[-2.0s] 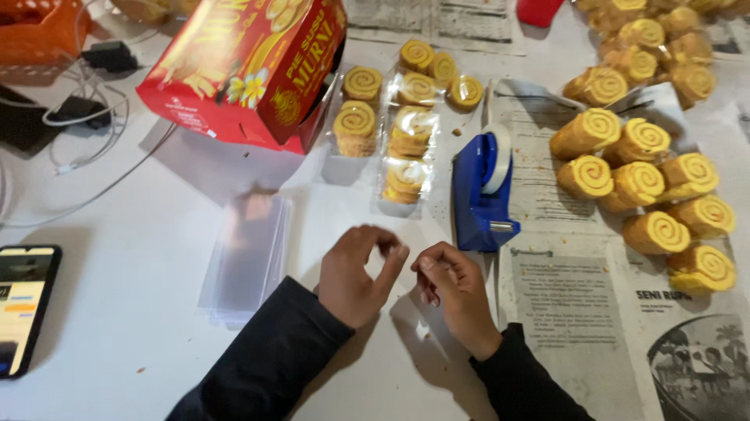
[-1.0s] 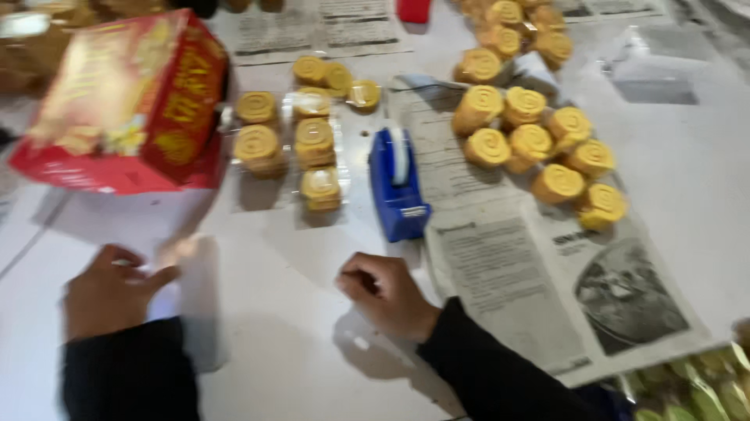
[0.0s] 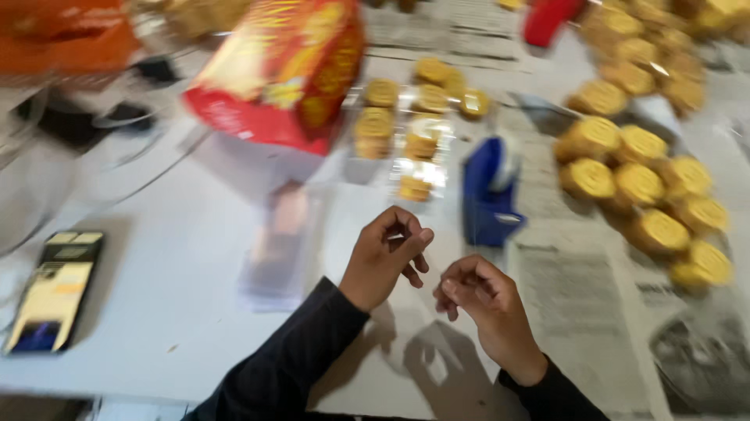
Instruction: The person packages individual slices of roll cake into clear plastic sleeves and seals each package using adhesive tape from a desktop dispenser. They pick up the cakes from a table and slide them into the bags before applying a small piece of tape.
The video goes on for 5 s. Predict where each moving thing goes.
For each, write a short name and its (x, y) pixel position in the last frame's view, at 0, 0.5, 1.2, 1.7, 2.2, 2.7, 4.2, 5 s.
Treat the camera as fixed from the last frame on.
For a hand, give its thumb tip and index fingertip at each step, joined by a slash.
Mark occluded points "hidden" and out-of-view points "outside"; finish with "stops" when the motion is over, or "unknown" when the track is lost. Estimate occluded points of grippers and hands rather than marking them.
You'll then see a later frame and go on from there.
yellow roll cake slice: (707, 263) (707, 263) (703, 261) (706, 265) (714, 271) (726, 278) (424, 245) (423, 243)
clear plastic sleeve: (410, 275) (603, 301) (632, 308) (632, 305) (629, 307) (633, 307) (420, 251) (420, 249)
left hand: (430, 233)/(416, 239) (631, 269)/(642, 276) (664, 272)/(674, 283) (661, 271)/(671, 280) (659, 275)/(668, 282) (663, 268)/(670, 287) (423, 232)/(429, 219) (422, 230)/(430, 219)
right hand: (448, 281)/(448, 286) (716, 309)/(725, 302) (711, 291)/(722, 250) (707, 291)/(730, 249) (716, 293)/(741, 261) (731, 303)/(744, 274) (411, 259)/(423, 212) (446, 228)/(461, 192)

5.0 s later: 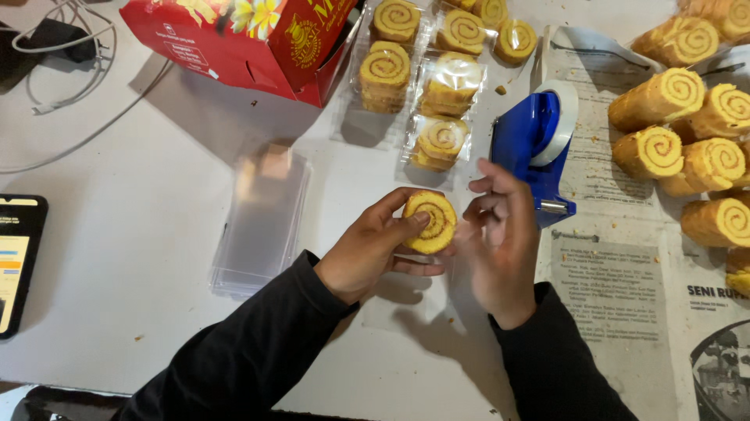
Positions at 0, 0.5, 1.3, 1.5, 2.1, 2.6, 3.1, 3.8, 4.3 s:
yellow roll cake slice: (429, 222) (433, 233) (429, 228) (428, 227) (423, 220) (424, 219) (425, 217) (422, 215) (413, 208)
clear plastic sleeve: (424, 236) (428, 242) (425, 238) (425, 238) (419, 232) (421, 234) (421, 235) (419, 233) (412, 222)
left hand: (429, 214)/(440, 197) (435, 224)/(444, 206) (431, 219)/(442, 202) (431, 215)/(438, 199) (421, 206)/(428, 191) (423, 204)/(429, 200) (424, 206)/(427, 205) (421, 205)/(422, 202) (409, 195)/(413, 192)
right hand: (462, 216)/(486, 165) (447, 212)/(444, 202) (456, 222)/(441, 211) (439, 233)/(439, 213) (413, 255)/(431, 206) (415, 248)/(432, 209) (416, 246)/(432, 210) (416, 249)/(431, 203) (454, 242)/(419, 199)

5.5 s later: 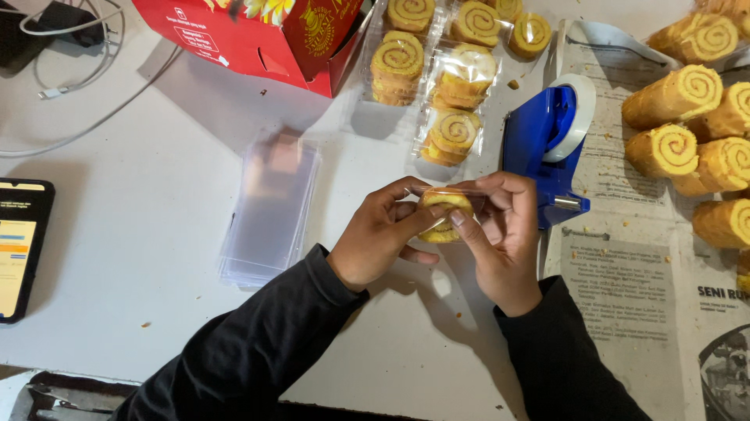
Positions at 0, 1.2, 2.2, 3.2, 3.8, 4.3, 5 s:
left hand: (442, 208)/(448, 200) (445, 210)/(452, 202) (445, 215)/(440, 204) (441, 207)/(432, 208) (443, 210)/(434, 211) (442, 211)/(439, 204) (444, 216)/(442, 209)
right hand: (457, 213)/(484, 185) (464, 207)/(458, 196) (464, 206)/(480, 181) (612, 158)/(602, 164) (574, 160)/(563, 177) (567, 160)/(562, 178) (589, 177)/(588, 188)

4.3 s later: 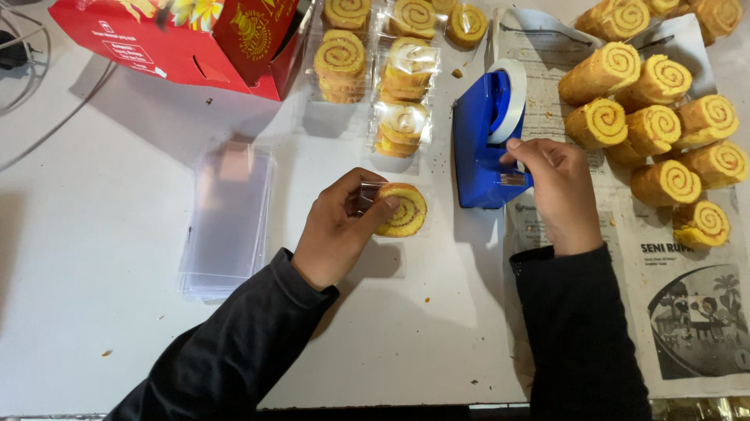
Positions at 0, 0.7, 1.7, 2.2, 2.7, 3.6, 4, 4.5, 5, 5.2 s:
yellow roll cake slice: (400, 209) (403, 213) (404, 215) (408, 220) (408, 225) stops
clear plastic sleeve: (397, 209) (401, 213) (402, 215) (405, 220) (408, 227) stops
small piece of clear tape: (511, 161) (519, 158) (510, 191) (493, 221) (426, 217) (423, 216) (422, 217) hidden hidden hidden
left hand: (394, 198)/(393, 192) (397, 203)/(395, 196) (400, 206)/(396, 199) (400, 209)/(398, 201) (402, 212)/(401, 203) (406, 216)/(403, 207) (407, 218)/(404, 208) (409, 216)/(408, 208) stops
right hand: (507, 138)/(504, 155) (527, 151)/(527, 162) (503, 192)/(506, 207) (499, 230)/(483, 214) (423, 225)/(427, 212) (415, 220)/(426, 207) (414, 219)/(425, 202) (415, 222)/(425, 201) stops

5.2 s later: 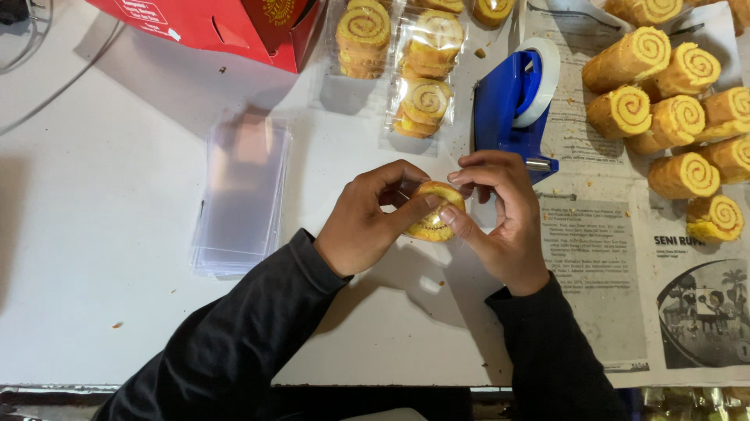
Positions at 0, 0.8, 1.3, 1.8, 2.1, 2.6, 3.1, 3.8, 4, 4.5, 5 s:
yellow roll cake slice: (435, 212) (437, 211) (439, 208) (444, 207) (444, 206) (442, 205) (444, 204) (438, 192) (421, 123) (431, 96) (428, 96)
clear plastic sleeve: (435, 212) (437, 211) (439, 208) (444, 207) (444, 206) (442, 205) (444, 204) (438, 192) (421, 123) (431, 96) (428, 96)
left hand: (436, 199)/(437, 192) (434, 199)/(439, 190) (435, 198)/(436, 192) (441, 202)/(444, 192) (439, 202)/(440, 190) (443, 205)/(444, 192) (444, 207)/(443, 190) (431, 187)/(424, 176) (413, 119)/(402, 115) (431, 95)/(396, 82) (242, 163)/(209, 146)
right hand: (441, 207)/(454, 180) (462, 216)/(466, 158) (460, 200)/(463, 173) (455, 204)/(457, 172) (461, 205)/(483, 168) (456, 202)/(462, 190) (452, 204)/(460, 183) (477, 180)/(454, 177) (463, 190)/(426, 202) (456, 207)/(418, 230) (450, 204)/(424, 223)

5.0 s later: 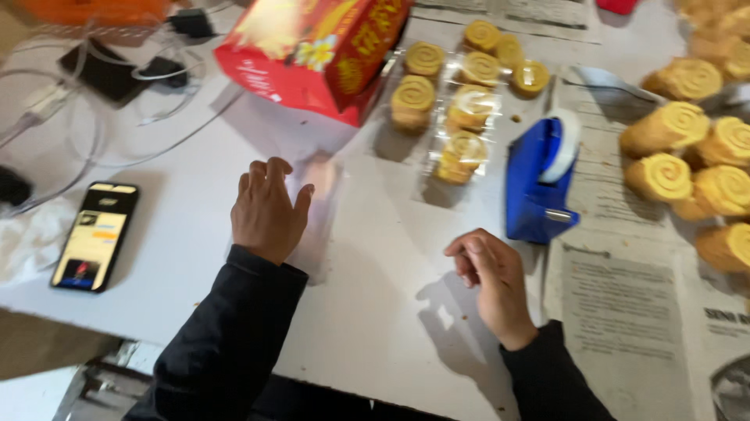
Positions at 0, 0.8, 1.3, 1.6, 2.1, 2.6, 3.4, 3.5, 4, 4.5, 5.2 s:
clear plastic sleeve: hidden (288, 190) (464, 289) (569, 337) (637, 341) (661, 343) (660, 341) (657, 339) (654, 332) (620, 340) (440, 254)
yellow roll cake slice: (741, 248) (741, 248) (741, 248) (741, 248) (741, 248) outside outside outside outside (620, 329) (444, 234)
left hand: (309, 191)/(287, 176) (276, 189)/(271, 176) (482, 266)/(504, 245) (606, 275)/(634, 296) (658, 306)/(678, 328) (672, 286)/(701, 313) (674, 284)/(688, 308) (672, 282)/(686, 306) (668, 275)/(680, 301) (638, 268)/(661, 314) (436, 246)/(457, 209)
right hand: (472, 238)/(449, 254) (456, 246)/(440, 260) (482, 296)/(481, 275) (547, 377)/(552, 358) outside (732, 239)/outside outside outside outside (610, 349)/(628, 300) (432, 260)/(439, 190)

